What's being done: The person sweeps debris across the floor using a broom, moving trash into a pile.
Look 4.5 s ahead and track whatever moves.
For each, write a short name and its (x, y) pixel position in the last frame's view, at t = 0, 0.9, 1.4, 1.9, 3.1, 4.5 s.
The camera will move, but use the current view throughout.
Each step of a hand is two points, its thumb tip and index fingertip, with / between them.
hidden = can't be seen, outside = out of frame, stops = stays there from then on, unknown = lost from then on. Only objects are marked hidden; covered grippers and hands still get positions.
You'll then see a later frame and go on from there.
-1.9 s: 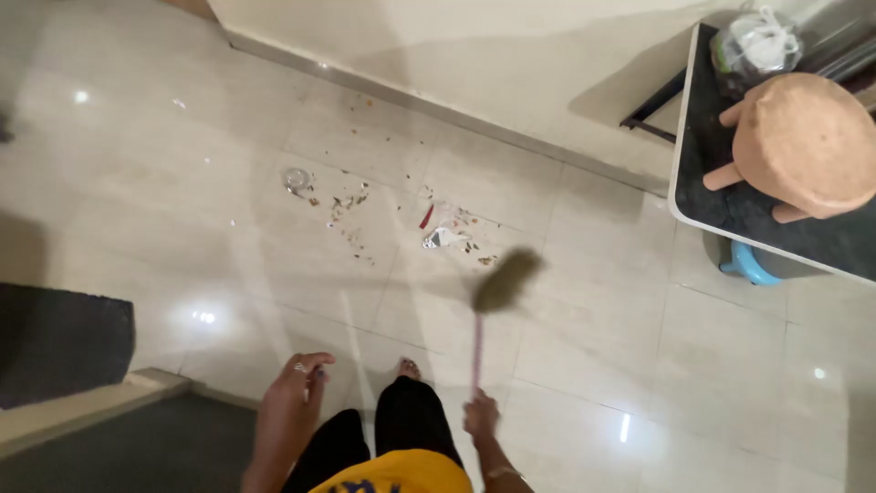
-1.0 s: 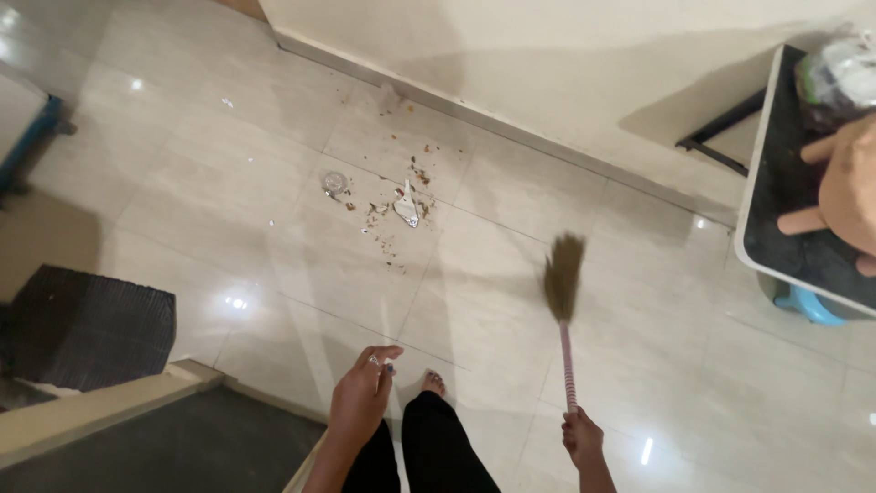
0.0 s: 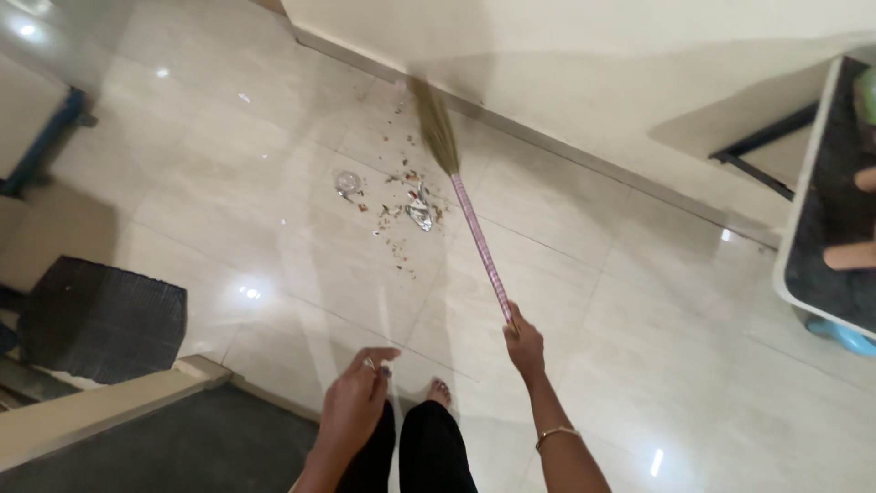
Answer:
grass broom with pink striped handle: (460, 189) (356, 227) (439, 241) (332, 304) (561, 280) (675, 305)
pink and silver foil wrapper: (420, 212) (354, 165) (345, 109) stops
red chili-like scrap: (391, 180) (353, 155) (347, 133) stops
bunch of crumbs and peel scraps: (402, 212) (333, 186) (359, 142) stops
left hand: (383, 374)/(390, 363) (207, 263)/(224, 250) (201, 269)/(220, 257) (169, 242)/(182, 228) (307, 282)/(317, 262) (453, 171)/(445, 129)
right hand: (506, 326)/(512, 302) (352, 302)/(350, 305) (425, 399)/(450, 376) (319, 388)/(322, 393) (529, 459)/(548, 445) (656, 353)/(658, 349)

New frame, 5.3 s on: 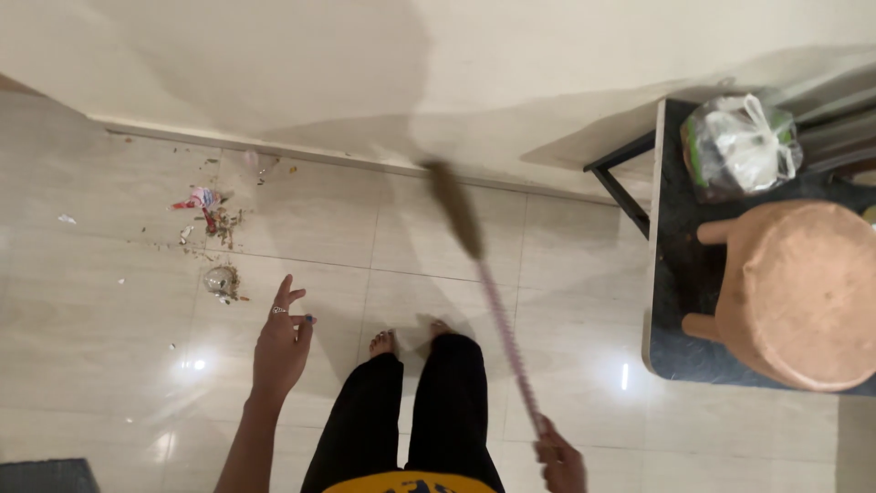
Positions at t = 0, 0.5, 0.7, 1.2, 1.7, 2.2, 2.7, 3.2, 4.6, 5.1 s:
grass broom with pink striped handle: (486, 277) (399, 259) (337, 216) (393, 295) (267, 237) (256, 201) (316, 389) (265, 375) outside outside
left hand: (305, 320)/(285, 274) (290, 362)/(270, 330) (270, 383)/(251, 352) (185, 424)/(149, 401) (102, 478)/(43, 463) (173, 473)/(118, 474) outside outside outside outside
right hand: (534, 435)/(537, 413) (449, 342)/(447, 326) (427, 313)/(421, 297) (451, 349)/(447, 339) (351, 280)/(345, 270) (426, 246)/(434, 252) (428, 291)/(424, 283) (353, 300)/(333, 310) outside outside

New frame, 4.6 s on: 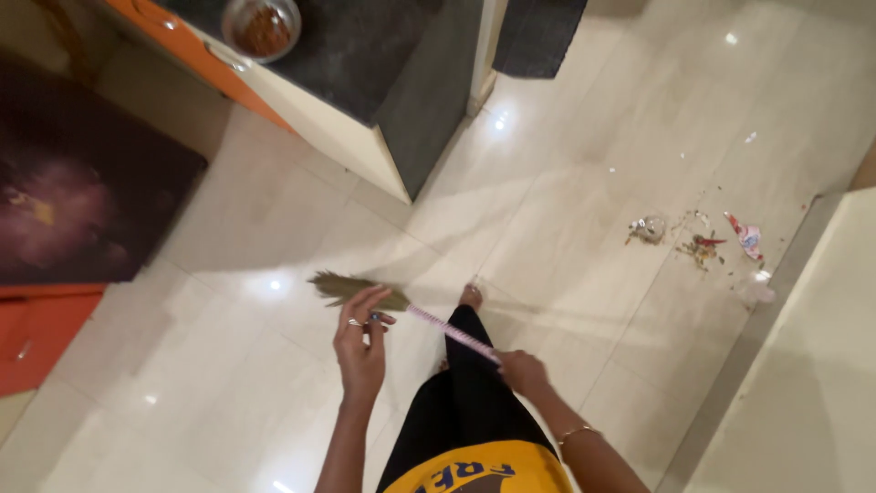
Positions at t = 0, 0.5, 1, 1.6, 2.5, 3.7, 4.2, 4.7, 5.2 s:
grass broom with pink striped handle: (419, 314) (529, 173) (582, 170) (584, 128) (628, 170) (760, 223) (800, 259) (616, 424) (679, 277)
bunch of crumbs and peel scraps: (699, 253) (699, 253) (699, 253) (699, 253) (699, 253) (795, 222) (818, 225) (701, 246) (701, 246)
left hand: (375, 319)/(387, 291) (432, 227)/(444, 202) (479, 148)/(498, 129) outside (563, 4)/outside (627, 169)/(654, 166) (676, 199)/(700, 206) (712, 182)/(728, 192) (755, 136)/(772, 152)
right hand: (509, 369)/(498, 350) (548, 290)/(552, 275) (572, 252)/(575, 244) (583, 200)/(584, 196) (594, 238)/(593, 242) (682, 317)/(692, 316) (665, 347)/(674, 347) (545, 401)/(542, 401) (585, 286)/(585, 292)

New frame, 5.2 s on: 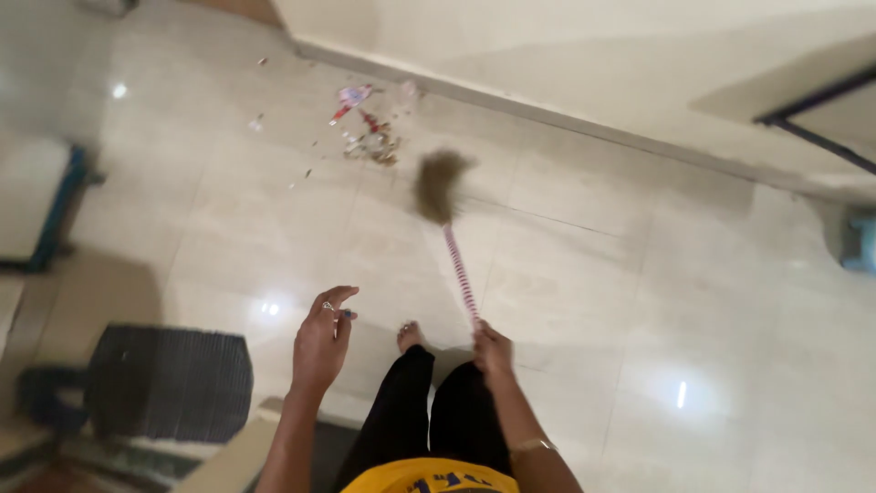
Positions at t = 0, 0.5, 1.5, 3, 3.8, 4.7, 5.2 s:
grass broom with pink striped handle: (450, 237) (605, 328) (736, 389) (440, 141) (320, 93) (300, 49) (416, 136)
pink and silver foil wrapper: (353, 97) (353, 97) (353, 97) (353, 97) (260, 66) (209, 68) (209, 68)
red chili-like scrap: (370, 120) (370, 120) (370, 120) (370, 120) (285, 104) (268, 101) (268, 101)
translucent plastic scrap: (407, 95) (407, 95) (407, 95) (407, 95) hidden (255, 60) (221, 66)
bunch of crumbs and peel scraps: (376, 148) (376, 148) (376, 148) (376, 148) (331, 131) (290, 105) (290, 105)
left hand: (344, 313)/(355, 289) (378, 284)/(393, 261) (632, 269)/(648, 253) (300, 248)/(304, 226) (250, 202)/(258, 188) (225, 136)/(227, 119) (169, 158)/(174, 138)
right hand: (489, 335)/(490, 324) (577, 402)/(589, 393) (708, 408)/(706, 416) (495, 198)/(490, 186) (415, 163)/(403, 144) (404, 107)/(393, 90) (458, 216)/(464, 198)

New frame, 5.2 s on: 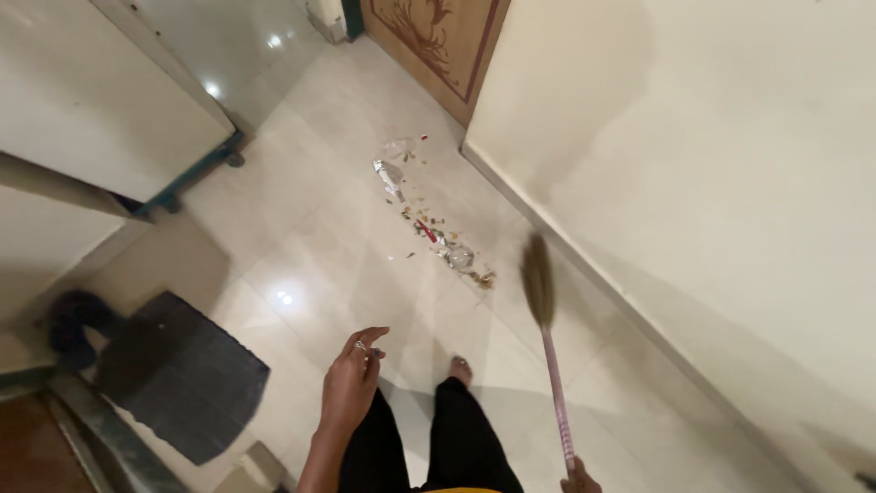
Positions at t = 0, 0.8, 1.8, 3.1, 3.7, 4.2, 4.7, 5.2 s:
grass broom with pink striped handle: (549, 342) (376, 244) (503, 352) (522, 343) (560, 300) (470, 202) (410, 412) (348, 321)
pink and silver foil wrapper: (389, 178) (358, 162) (370, 153) stops
red chili-like scrap: (427, 230) (357, 188) (368, 181) stops
bunch of crumbs and peel scraps: (442, 242) (369, 192) (386, 181) stops
left hand: (372, 356)/(384, 334) (205, 372)/(220, 357) (220, 344)/(239, 325) (331, 317)/(348, 298) (441, 297)/(454, 278) (395, 326)/(403, 305) (327, 405)/(330, 377) outside
right hand: (556, 455)/(567, 432) (379, 329)/(381, 323) (424, 427)/(441, 410) (497, 388)/(496, 391) (566, 450)/(576, 435) (511, 325)/(515, 304) (516, 412)/(520, 399) (490, 358)/(469, 349)

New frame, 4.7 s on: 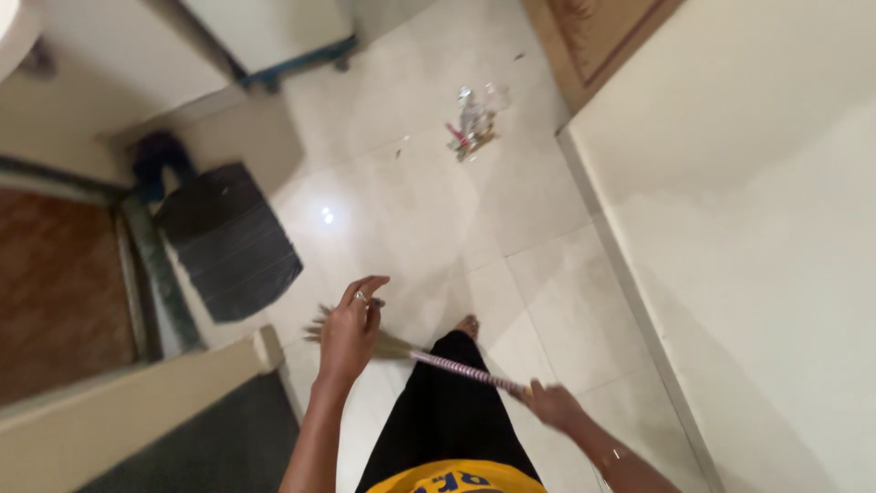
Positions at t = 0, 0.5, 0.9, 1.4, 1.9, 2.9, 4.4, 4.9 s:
grass broom with pink striped handle: (422, 356) (398, 249) (440, 378) (460, 258) (441, 282) (204, 201) (173, 183) (165, 183)
left hand: (374, 306)/(385, 282) (312, 406)/(318, 376) (361, 406)/(361, 378) (432, 379)/(430, 350) (370, 390)/(364, 360) (145, 323)/(141, 298) (44, 234)/(37, 205) (67, 315)/(75, 290)
right hand: (522, 398)/(529, 387) (518, 338)/(500, 322) (544, 378)/(528, 372) (579, 345)/(576, 341) (529, 309)/(519, 298) (322, 270)/(317, 254) (270, 253)/(280, 263) (241, 246)/(248, 257)

